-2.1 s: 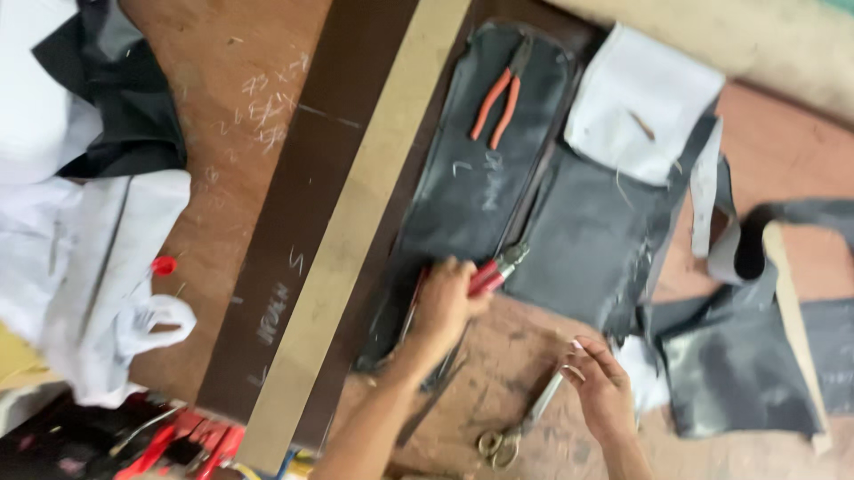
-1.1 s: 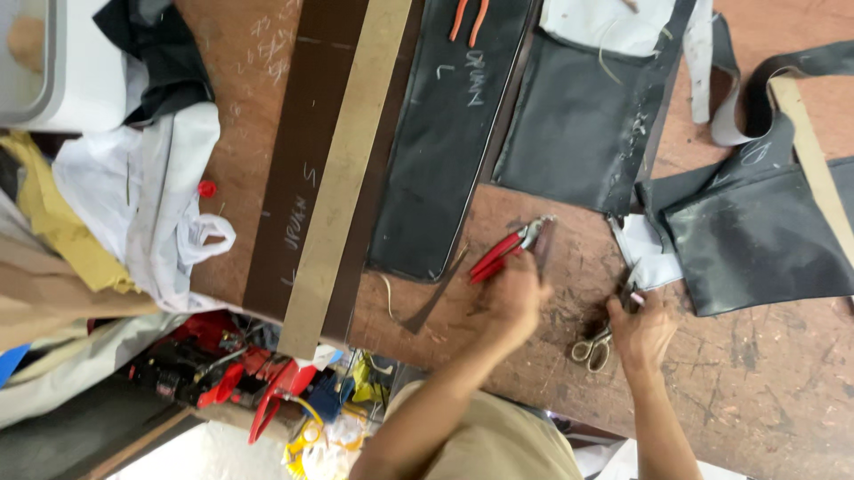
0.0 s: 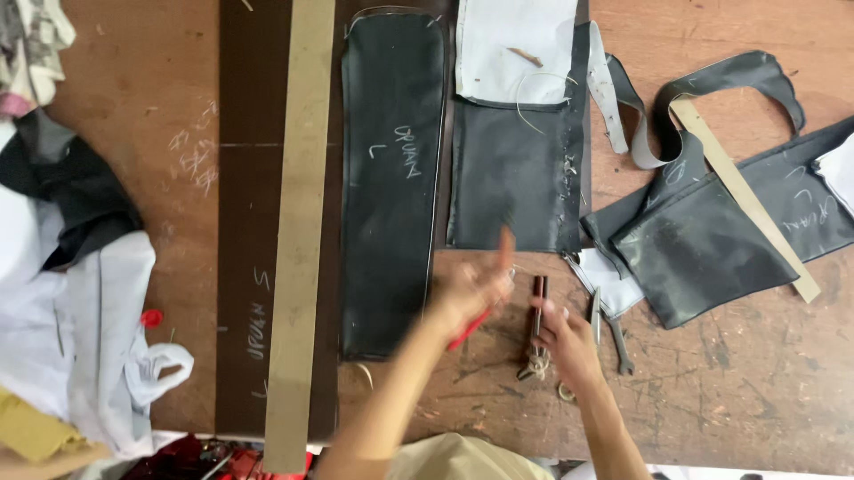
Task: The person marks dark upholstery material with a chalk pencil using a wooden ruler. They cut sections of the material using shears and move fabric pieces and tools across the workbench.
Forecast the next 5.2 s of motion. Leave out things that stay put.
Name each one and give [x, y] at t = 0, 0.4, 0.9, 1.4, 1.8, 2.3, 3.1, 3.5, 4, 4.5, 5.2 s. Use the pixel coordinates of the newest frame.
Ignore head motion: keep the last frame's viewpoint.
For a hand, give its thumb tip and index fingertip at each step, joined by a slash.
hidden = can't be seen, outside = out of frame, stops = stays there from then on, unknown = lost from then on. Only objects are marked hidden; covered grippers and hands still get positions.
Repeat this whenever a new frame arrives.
orange-handled pliers: [506, 251] [576, 313] [563, 304] stops
white chalk pencil: [564, 313] [576, 325] [590, 340] [526, 346] [509, 374] [497, 357] [415, 445] [428, 439] hidden hidden hidden
long black vinyl panel marked UPUAN L: [391, 180] [381, 176] [386, 164] [384, 360] [351, 452] [369, 436] [390, 419] [390, 419] [390, 419] [362, 428] [290, 378]
thin brown offcut strip: [366, 376] [366, 376] [366, 376] [366, 376] [366, 376] [369, 405] [372, 340] stops
left hand: [505, 273]/[505, 273] [447, 318]/[421, 287] [398, 317]/[395, 300] outside outside [426, 433]/[417, 428] [406, 458]/[405, 455] [401, 389]/[387, 400] [399, 420]/[375, 407] [365, 421]/[356, 422] outside
right hand: [551, 311]/[540, 311] [564, 333]/[571, 336] [566, 346]/[585, 337] [532, 359]/[525, 342] [515, 378]/[507, 367] [505, 367]/[500, 353] [426, 453]/[412, 438] [424, 444]/[408, 438] unknown

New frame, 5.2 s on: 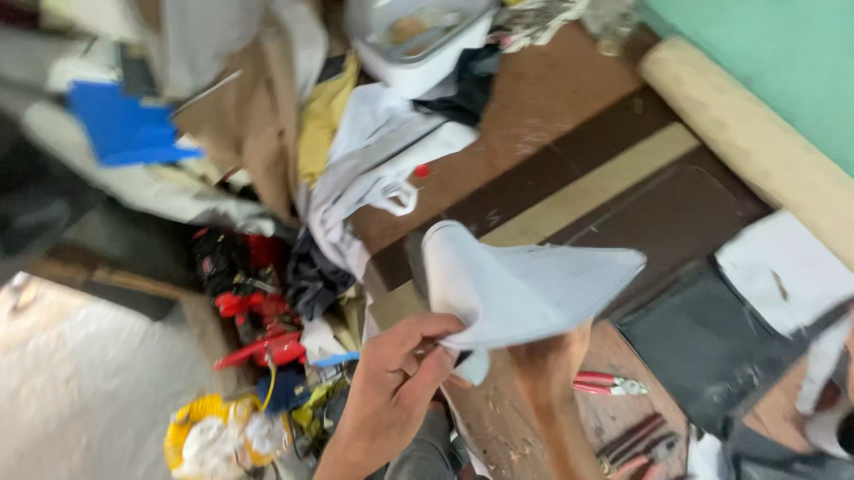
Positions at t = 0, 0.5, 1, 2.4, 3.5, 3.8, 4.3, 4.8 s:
long black vinyl panel marked UPUAN L: [520, 291] [645, 284] [675, 222] [655, 229] [554, 333] [559, 337] [561, 315] [537, 327]
left hand: [448, 351]/[460, 330] [608, 222]/[610, 195] [627, 138]/[626, 110] [672, 193]/[672, 166] [504, 232]/[498, 214] [514, 220]/[508, 198] [554, 176]/[557, 164] [537, 176]/[537, 165]
right hand: [489, 306]/[532, 285] [679, 270]/[694, 253] [713, 217]/[730, 206] [738, 181]/[813, 124] [669, 396]/[688, 422] [673, 412]/[687, 430] [646, 412]/[648, 420] [615, 429]/[617, 437]

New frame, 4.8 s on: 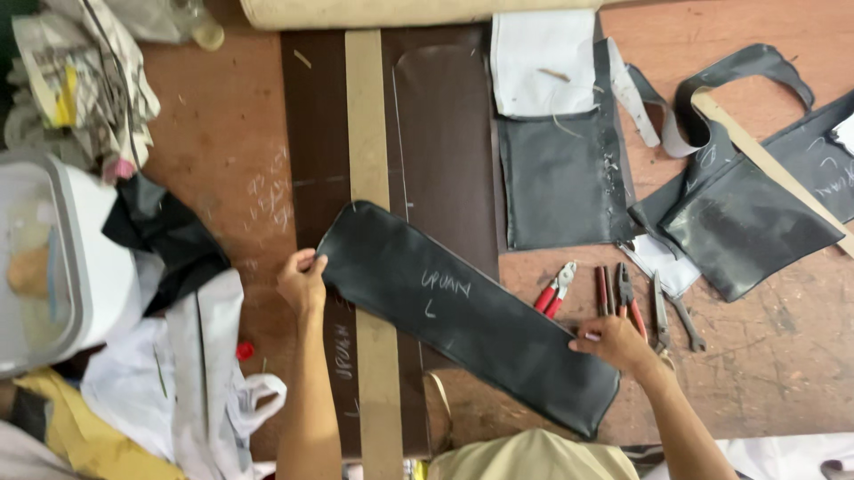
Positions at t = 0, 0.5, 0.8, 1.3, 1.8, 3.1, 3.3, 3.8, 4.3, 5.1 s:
white chalk pencil: hidden [502, 263] [440, 203] [437, 184] [420, 175] [456, 188] [442, 191] [445, 198] [459, 199] [445, 212]
long black vinyl panel marked UPUAN L: [464, 313] [437, 289] [429, 277] [428, 277] [426, 281] stops
left hand: [322, 258]/[311, 251] [311, 237]/[305, 224] [310, 236]/[308, 224] [320, 237]/[313, 225] stops
right hand: [574, 346]/[581, 342] [501, 265]/[504, 249] [439, 205]/[441, 201] [433, 181]/[438, 181] [422, 169]/[428, 172] [449, 180]/[453, 185] [436, 184]/[443, 187] [442, 194]/[448, 197] [456, 193]/[459, 195] [446, 203]/[450, 205]

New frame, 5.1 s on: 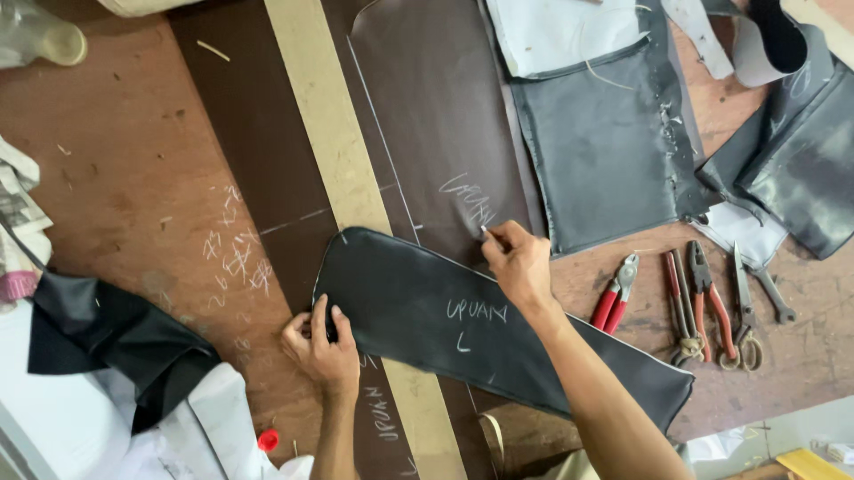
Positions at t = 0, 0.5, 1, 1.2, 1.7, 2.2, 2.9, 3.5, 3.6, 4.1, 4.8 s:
metal shears: [743, 311] [743, 311] [743, 311] [743, 311] [743, 311] [743, 311] [743, 311] [743, 311] [743, 311] [756, 297] [763, 364]
white chalk pencil: [487, 233] [468, 231] [452, 224] [460, 227] [554, 282] [594, 316] [588, 328] [609, 361] stops
long black vinyl panel marked UPUAN L: [486, 328] [488, 327] [491, 324] [489, 319] [481, 289] [488, 321] hidden hidden hidden hidden hidden
thin brown offcut strip: [495, 440] [495, 440] [495, 440] [495, 440] [495, 440] [495, 440] [495, 440] [482, 408] [482, 402] [480, 388] [486, 395]
left hand: [336, 307]/[324, 296] [338, 309]/[325, 298] [339, 306]/[326, 295] [338, 305]/[327, 294] [332, 303]/[305, 294] [399, 459]/[376, 436] outside [482, 396]/[473, 397] [483, 395]/[474, 395] [482, 378]/[473, 379] [491, 391]/[484, 389]
right hand: [490, 229]/[495, 229] [464, 232]/[471, 233] [447, 228]/[456, 233] [452, 226]/[462, 230] [555, 300]/[559, 291] [605, 346]/[600, 331] [610, 354]/[599, 342] [682, 379]/[682, 371] [740, 335]/[743, 328] [739, 337]/[756, 322] [783, 393]/[764, 368]

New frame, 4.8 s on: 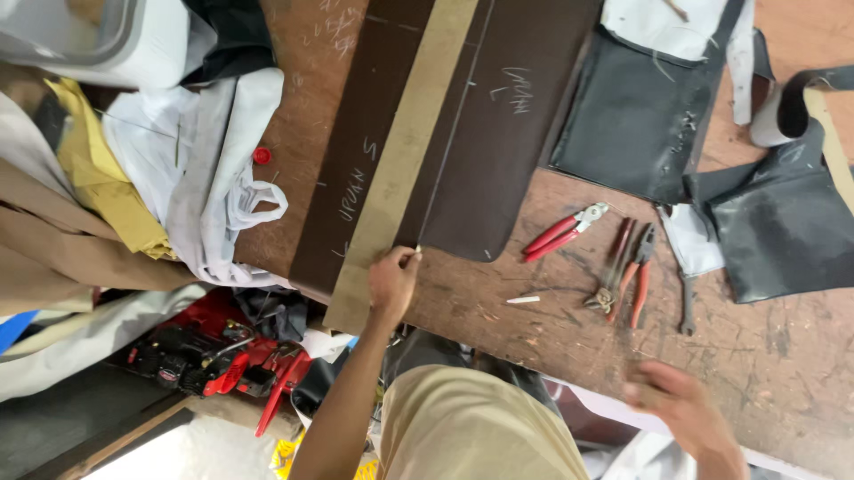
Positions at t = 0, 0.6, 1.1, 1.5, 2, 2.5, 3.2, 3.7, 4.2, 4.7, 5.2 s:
metal shears: [630, 363] [457, 266] [450, 274] [434, 283] [419, 281] [414, 285] [404, 287] [404, 292] [404, 287] [405, 277] [409, 263]
thin brown offcut strip: [415, 253] [395, 250] [396, 253] [395, 251] hidden hidden hidden hidden hidden hidden hidden
left hand: [420, 255]/[415, 253] [401, 253]/[397, 251] [400, 255]/[400, 253] [399, 256]/[399, 248] [398, 258]/[398, 249] [395, 259]/[397, 251] [394, 265]/[395, 256] stops
right hand: [631, 388]/[628, 373] [476, 287]/[472, 282] [468, 300]/[466, 298] [439, 316]/[440, 314] [416, 313]/[418, 312] [406, 319]/[409, 317] [389, 320]/[391, 322] [386, 325]/[388, 328] [390, 317]/[391, 321] [390, 305]/[391, 310] [392, 291]/[394, 296]

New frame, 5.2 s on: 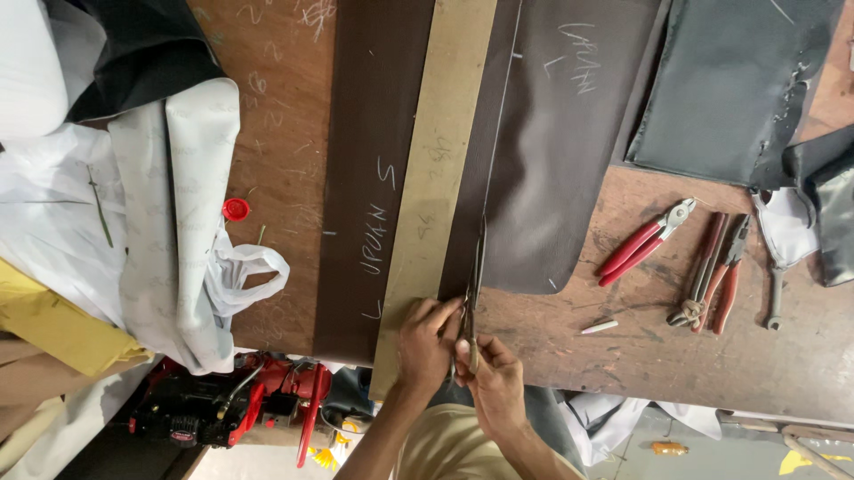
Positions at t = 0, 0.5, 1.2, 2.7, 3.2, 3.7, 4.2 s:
metal shears: [474, 299] [475, 287] [479, 272] [482, 224] [486, 195] [491, 167] [498, 143]
dark brown upholstery sheet: [487, 153] [487, 153] [487, 153] [515, 68] [522, 53] [530, 30] [532, 23]
left hand: [456, 312]/[458, 298] [459, 311]/[463, 294] [455, 314]/[459, 295] [471, 310]/[465, 286] [470, 312]/[470, 285] [468, 307]/[473, 276] [467, 306]/[476, 275]
right hand: [464, 344]/[462, 343] [463, 329]/[459, 332] [467, 308]/[464, 308] [471, 251]/[470, 254] [472, 230]/[471, 231] [474, 205]/[474, 207] [481, 179]/[479, 182]

